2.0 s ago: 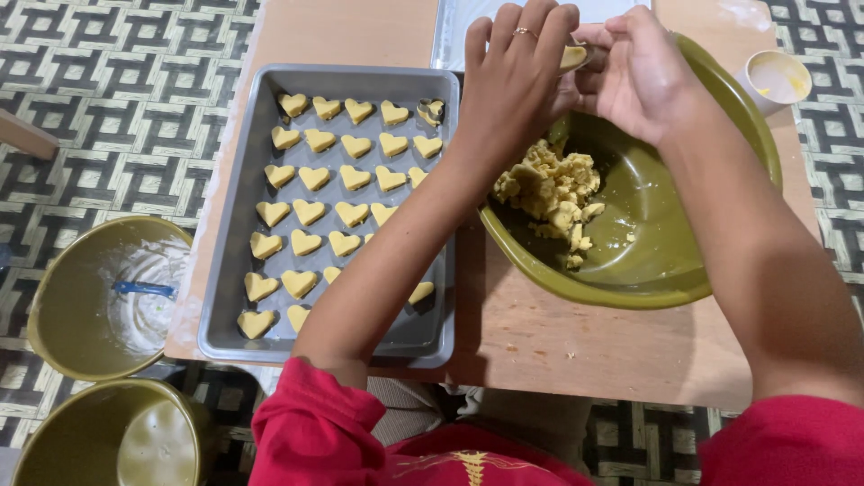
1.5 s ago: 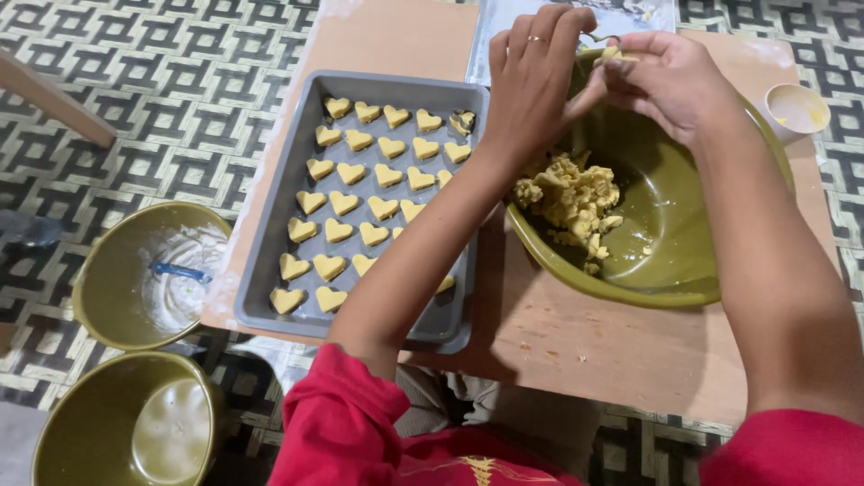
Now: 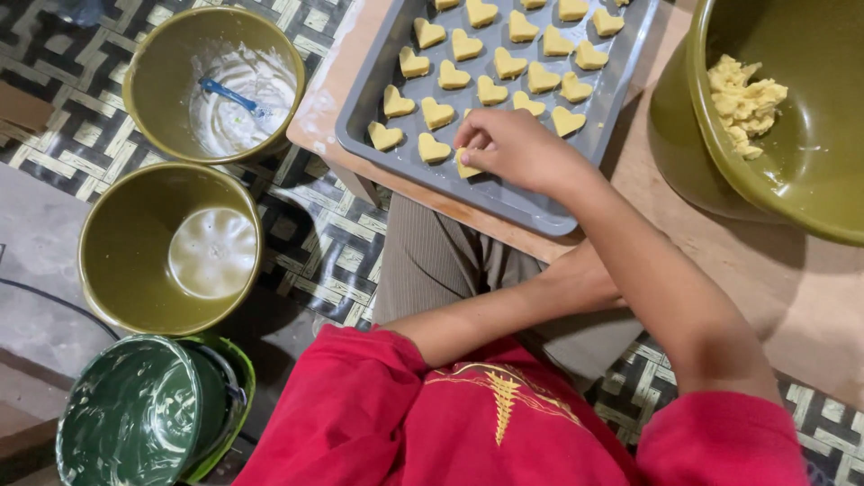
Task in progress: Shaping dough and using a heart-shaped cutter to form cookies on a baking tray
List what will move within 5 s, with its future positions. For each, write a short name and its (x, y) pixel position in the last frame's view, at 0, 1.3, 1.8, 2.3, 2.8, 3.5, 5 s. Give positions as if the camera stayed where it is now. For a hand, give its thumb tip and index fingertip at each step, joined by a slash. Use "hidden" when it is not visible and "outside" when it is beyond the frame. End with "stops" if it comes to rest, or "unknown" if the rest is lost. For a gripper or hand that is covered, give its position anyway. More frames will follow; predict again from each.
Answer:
heart-shaped yellow dough piece: (468, 162) (485, 155) stops
left hand: (657, 284)/(633, 276) (684, 225)/(688, 201) (751, 229)/(800, 179) (736, 229)/(805, 173) (733, 226)/(808, 172) (741, 221)/(806, 170) (734, 225)/(806, 170)
right hand: (463, 159)/(460, 146) outside (727, 63)/(732, 48) (748, 23)/(753, 17) (729, 71)/(744, 15) (725, 45)/(734, 12) (753, 46)/(753, 9)

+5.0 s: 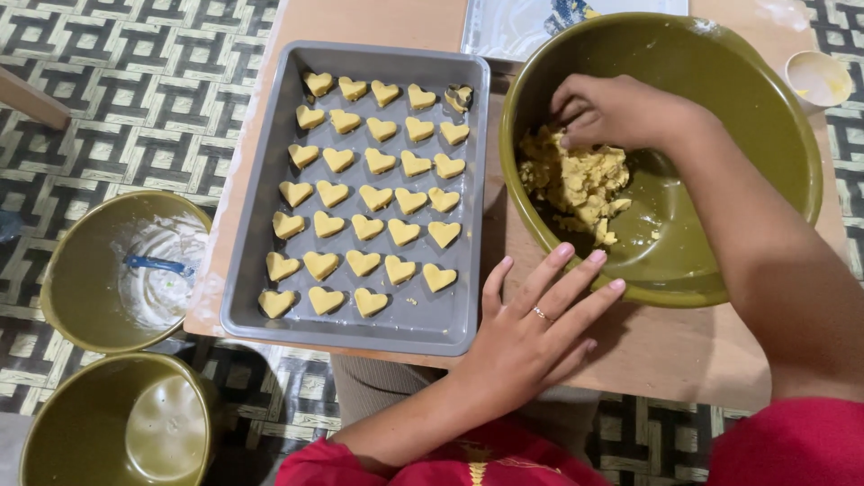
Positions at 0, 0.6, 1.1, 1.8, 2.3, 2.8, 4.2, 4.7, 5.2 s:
yellow dough piece: hidden hidden (586, 94) (601, 93) (613, 28) (646, 28) (601, 27) (609, 47) (589, 49)
left hand: (592, 334)/(619, 286) (592, 333)/(618, 284) (593, 333)/(618, 284) (590, 329)/(617, 285) (588, 327)/(612, 283) (587, 322)/(611, 281) (581, 320)/(606, 279) stops
right hand: (565, 147)/(555, 114) (563, 137)/(571, 140) (577, 87)/(566, 86) (569, 42)/(589, 74) (623, 12)/(609, 23) outside/(615, 0) (587, 45)/(581, 11) (588, 18)/(588, 62) (570, 43)/(566, 47)

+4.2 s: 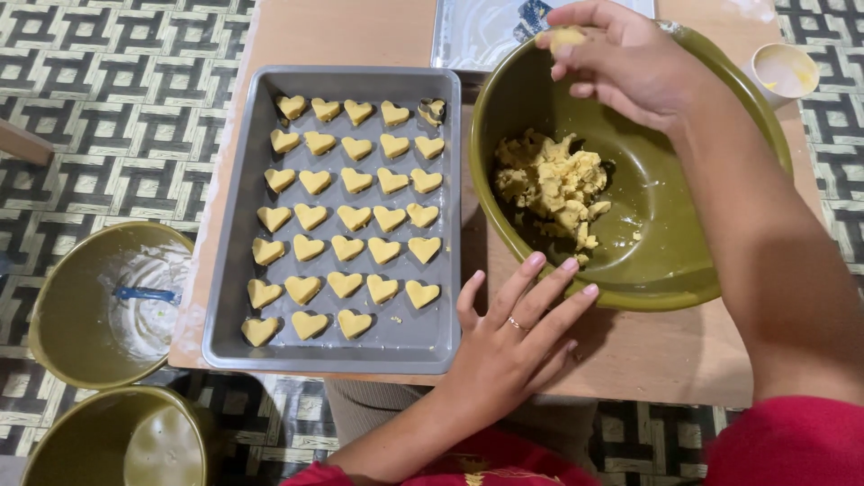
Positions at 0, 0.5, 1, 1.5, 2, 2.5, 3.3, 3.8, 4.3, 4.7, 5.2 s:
yellow dough piece: (568, 39) (578, 59) (559, 61) (594, 48) (596, 54) (591, 44) (582, 50) (559, 38) (556, 44) (562, 42) (563, 49)
right hand: (556, 58)/(548, 25) (554, 32)/(559, 74) (539, 56)/(537, 60) (593, 4)/(568, 59) outside/(585, 63) (588, 5)/(564, 51) (557, 21)/(564, 24) (552, 38)/(550, 29) (548, 33)/(538, 33) (567, 21)/(549, 28) (564, 18)/(542, 39)

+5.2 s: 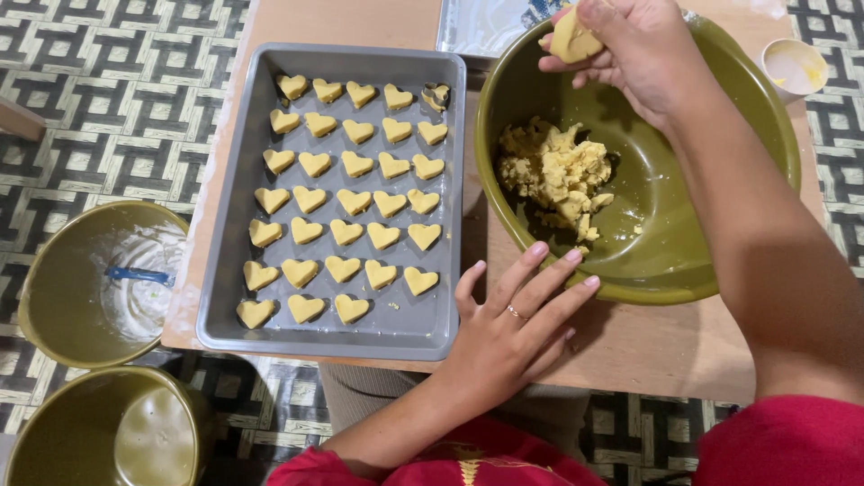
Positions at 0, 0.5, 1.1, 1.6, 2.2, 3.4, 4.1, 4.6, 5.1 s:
yellow dough piece: (576, 35) (570, 34) (575, 28) (567, 28) (590, 31) outside (598, 1) outside outside
left hand: (569, 318)/(593, 282) (570, 321)/(594, 284) (570, 320)/(593, 282) (571, 319)/(594, 282) (564, 348)/(560, 288) (614, 30)/outside (603, 36)/outside (604, 12)/outside (602, 11)/outside
right hand: (579, 2)/(555, 24) (557, 27)/(548, 32) (546, 54)/(549, 29) (562, 47)/(553, 18) (567, 19)/(573, 11) outside outside outside outside

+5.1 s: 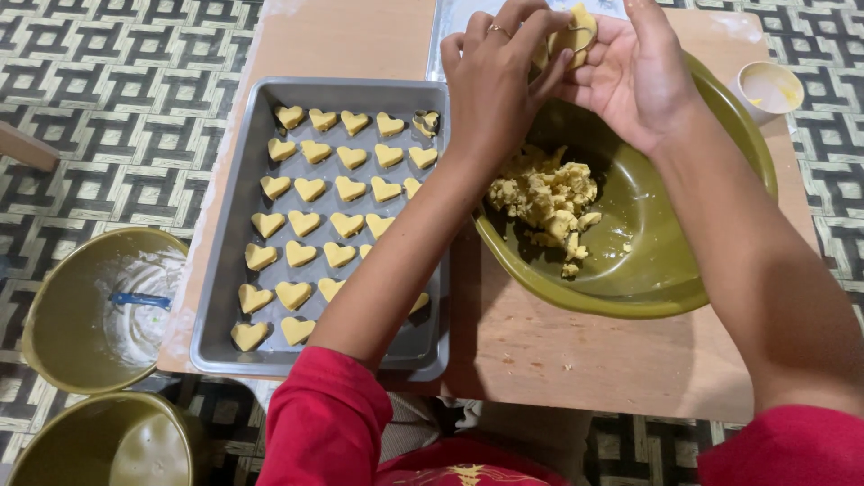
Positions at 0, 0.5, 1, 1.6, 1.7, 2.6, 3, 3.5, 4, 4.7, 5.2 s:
heart-shaped metal cookie cutter: (572, 38) (574, 37) (566, 31) (574, 36) (574, 34) (571, 38) (571, 40) (577, 39) (575, 47) (552, 35) (566, 176)
yellow dough piece: (574, 36) (574, 35) (558, 28) (575, 35) (574, 35) (571, 38) (571, 40) (578, 38) (576, 45) (570, 50) (608, 40)
left hand: (568, 47)/(564, 24) (569, 44)/(562, 25) (562, 45)/(556, 9) (565, 59)/(548, 15) (565, 58)/(547, 6) (564, 65)/(550, 21) (562, 69)/(556, 9) (561, 78)/(556, 26) (560, 90)/(555, 42) (551, 71)/(531, 23) (550, 207)/(542, 155)
right hand: outside/(549, 27) outside/(556, 23) outside/(543, 13) outside/(594, 13) (602, 3)/(594, 20) (570, 85)/(552, 61) (578, 43)/(569, 21) (568, 47)/(572, 26) (563, 58)/(564, 35) (615, 15)/(566, 33) (610, 43)/(616, 28)

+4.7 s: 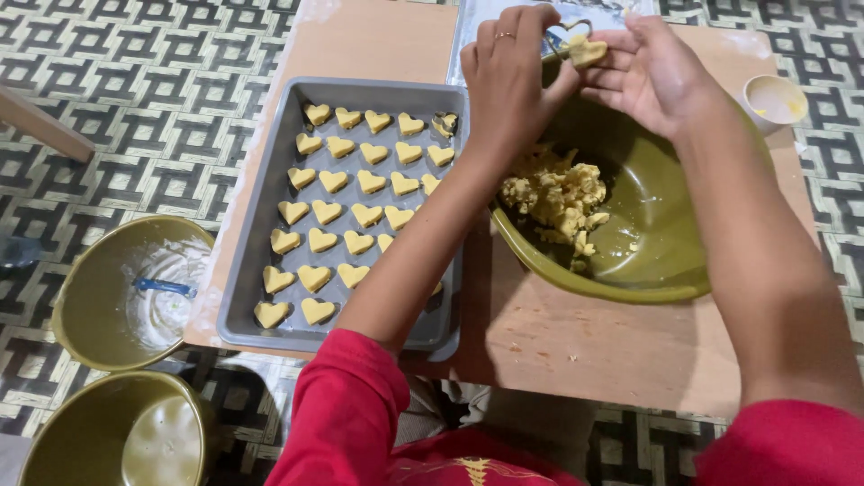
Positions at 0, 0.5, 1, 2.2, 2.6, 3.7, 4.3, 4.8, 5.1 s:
heart-shaped metal cookie cutter: (570, 35) (580, 155) (569, 370) (569, 391) (571, 389) (575, 384) hidden hidden hidden
yellow dough piece: (586, 51) (622, 41) (415, 255) (396, 326) (397, 324) stops
left hand: (568, 69)/(551, 24) (565, 185)/(559, 135) (557, 394)/(559, 352) (562, 403)/(567, 361) (559, 407)/(557, 381) (564, 398)/(567, 358) (553, 355)/(546, 304) (575, 324)/(589, 276) (572, 329)/(593, 278)
right hand: (628, 19)/(583, 37) (623, 44)/(629, 31) (416, 274)/(408, 252) (391, 316)/(390, 305) (370, 332)/(363, 313) (413, 335)/(404, 305) (567, 150)/(562, 125) (540, 164)/(541, 151) (546, 164)/(548, 160)

